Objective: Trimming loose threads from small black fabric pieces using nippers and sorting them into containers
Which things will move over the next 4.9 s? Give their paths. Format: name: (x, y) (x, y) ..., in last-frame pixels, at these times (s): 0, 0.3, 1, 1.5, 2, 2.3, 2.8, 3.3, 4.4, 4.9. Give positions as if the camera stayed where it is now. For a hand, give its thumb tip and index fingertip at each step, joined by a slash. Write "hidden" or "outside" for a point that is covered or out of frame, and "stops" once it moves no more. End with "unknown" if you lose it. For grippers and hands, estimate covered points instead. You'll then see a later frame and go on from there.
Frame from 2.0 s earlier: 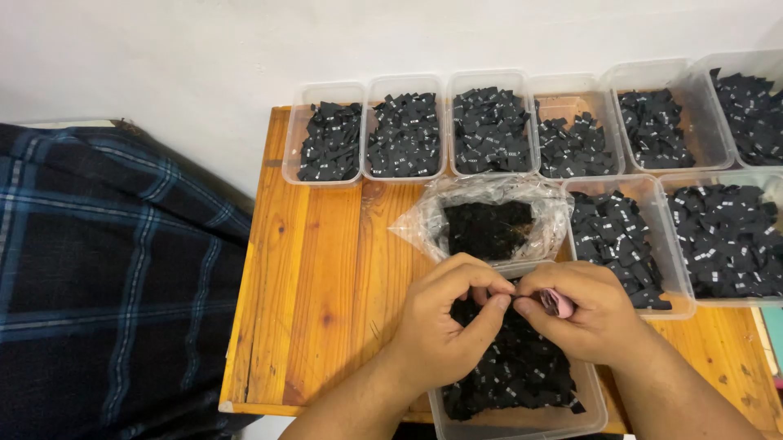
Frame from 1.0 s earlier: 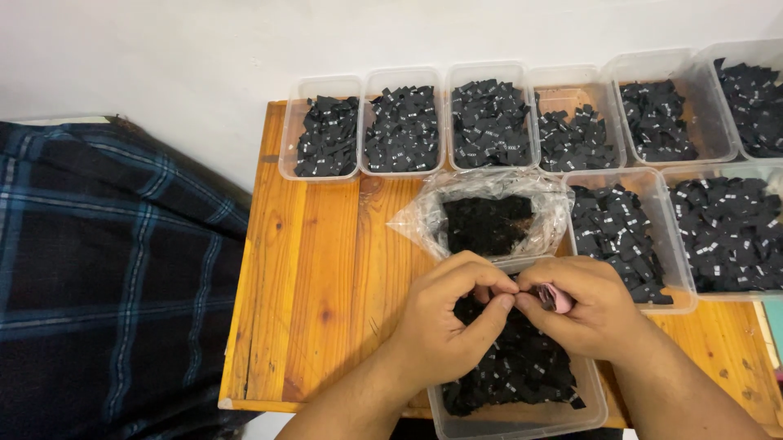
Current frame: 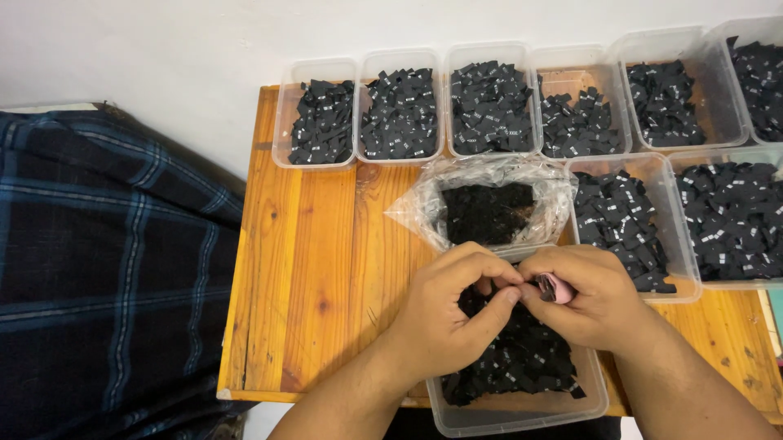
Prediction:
left hand: (515, 290)/(523, 281) (511, 289)/(521, 283) (508, 289)/(521, 285) (512, 289)/(523, 285) (511, 289)/(520, 285) (511, 290)/(522, 284) (511, 290)/(522, 284) (508, 289)/(522, 285) (508, 289)/(522, 285) (499, 287)/(516, 283)

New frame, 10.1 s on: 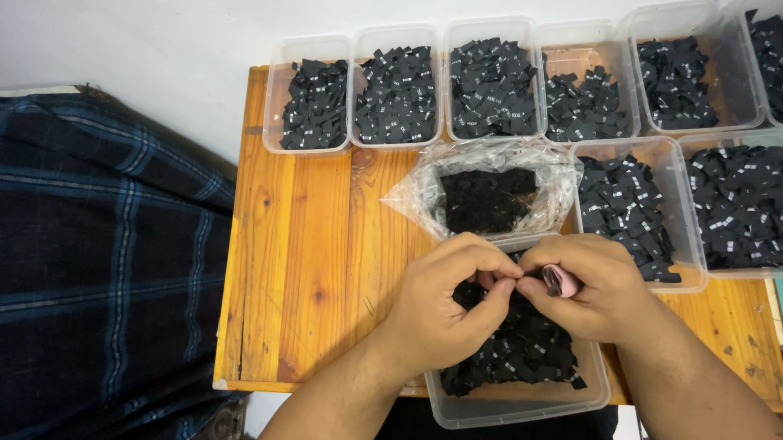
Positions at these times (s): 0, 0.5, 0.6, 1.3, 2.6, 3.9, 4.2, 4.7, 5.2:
pink thread nippers: (558, 281) (559, 282) (559, 282) (558, 281) (571, 285) (586, 264) (587, 265) (607, 249) (594, 257)
small black fabric label: (516, 279) (517, 280) (517, 280) (518, 279) (518, 279) (527, 268) (527, 269) (545, 255) (527, 262)
left hand: (508, 280)/(519, 276) (509, 282)/(521, 276) (508, 281)/(520, 275) (509, 282)/(521, 276) (512, 275)/(516, 281) (506, 273)/(506, 261) (507, 271)/(504, 261) (509, 273)/(509, 255) (507, 264)/(508, 256)
right hand: (520, 281)/(526, 274) (520, 279)/(528, 276) (520, 279)/(528, 276) (520, 279)/(528, 274) (520, 284)/(524, 272) (551, 264)/(538, 260) (543, 266)/(536, 261) (561, 251)/(555, 248) (552, 254)/(546, 257)

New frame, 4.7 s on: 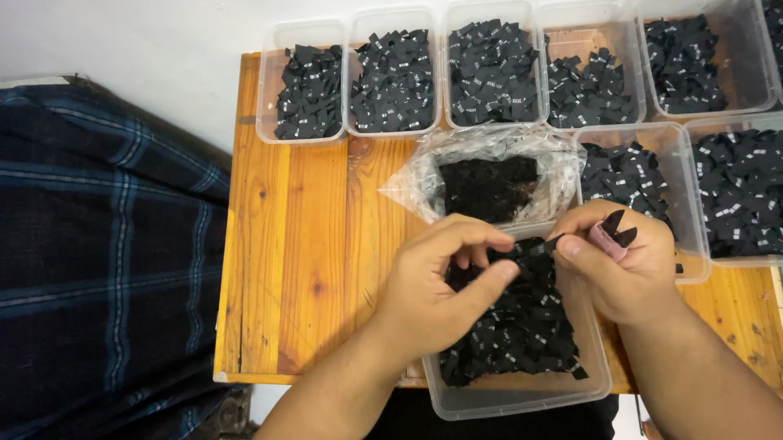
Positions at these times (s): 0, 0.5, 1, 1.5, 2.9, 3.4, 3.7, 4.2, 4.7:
pink thread nippers: (611, 238) (597, 247) (583, 266) (575, 263) (549, 254) (529, 255) stops
small black fabric label: (547, 246) (528, 254) (519, 259) (516, 259) (502, 249) stops
left hand: (510, 265)/(510, 247) (508, 256)/(509, 248) (510, 261)/(512, 261) (513, 269)/(510, 235) (489, 248)/(483, 210) (487, 244)/(477, 202) (493, 246)/(480, 202) stops
right hand: (563, 242)/(557, 239) (554, 244)/(548, 247) (528, 265)/(528, 252) (525, 263)/(526, 259) (548, 269)/(521, 247) (526, 267)/(511, 259) (525, 263)/(516, 268) (526, 266)/(512, 260) (525, 262)/(523, 275)

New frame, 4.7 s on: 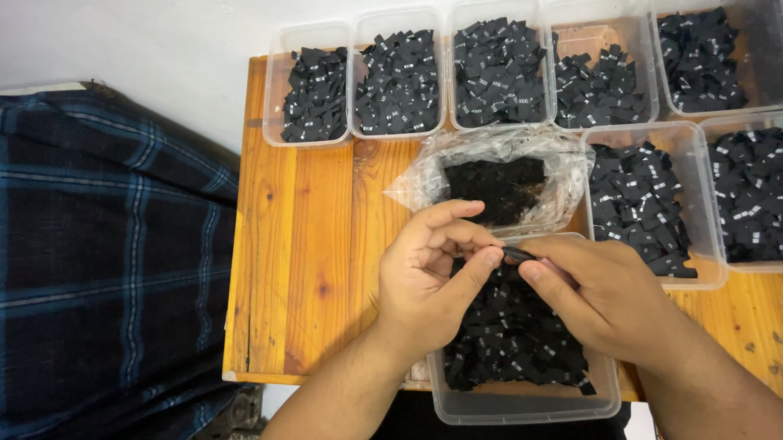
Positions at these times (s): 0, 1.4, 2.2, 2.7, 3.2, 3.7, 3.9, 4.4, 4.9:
pink thread nippers: (533, 259) (641, 228) (662, 222) (661, 223) (686, 230) (675, 222) (668, 226) (656, 233) (585, 231)
small black fabric label: (504, 251) (498, 238) (460, 109) hidden hidden hidden hidden hidden hidden
left hand: (495, 253)/(479, 209) (495, 253)/(489, 218) (473, 110)/(486, 99) (472, 106)/(487, 93) (479, 257)/(487, 252) (470, 272)/(471, 274) (460, 274)/(464, 279) (495, 272)/(494, 272) (515, 248)/(519, 245)
right hand: (530, 267)/(528, 279) (672, 215)/(593, 205) (687, 212)/(613, 201) (681, 219)/(612, 203) (720, 235)/(629, 206) (677, 227)/(615, 206) (656, 233)/(607, 212) (629, 245)/(592, 216) (541, 244)/(527, 229)

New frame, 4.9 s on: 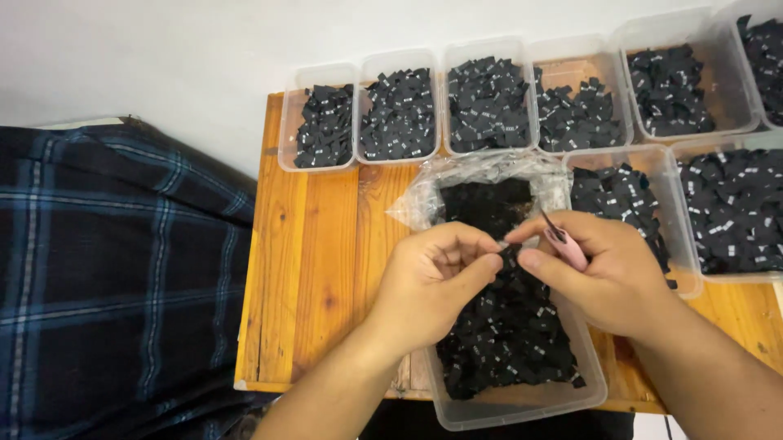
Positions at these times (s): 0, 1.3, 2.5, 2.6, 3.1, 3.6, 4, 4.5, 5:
pink thread nippers: (564, 243) (560, 223) (542, 244) (549, 239) (551, 236) (555, 232) (555, 225) (515, 240) (513, 240)
small black fabric label: (508, 249) (499, 222) (494, 229) (492, 232) (494, 231) (497, 232) (482, 215) (474, 214) (473, 216)
left hand: (499, 258)/(502, 255) (491, 229)/(487, 220) (479, 224)/(479, 223) (479, 227)/(477, 224) (483, 230)/(476, 194) (485, 233)/(480, 198) (479, 219)/(487, 210) (464, 212)/(474, 213) (465, 214)/(474, 212)
right hand: (525, 255)/(513, 242) (519, 225)/(520, 229) (507, 244)/(505, 241) (508, 242)/(504, 235) (508, 239)/(504, 235) (515, 234)/(512, 234) (526, 230)/(519, 213) (512, 249)/(498, 234) (508, 247)/(498, 235)

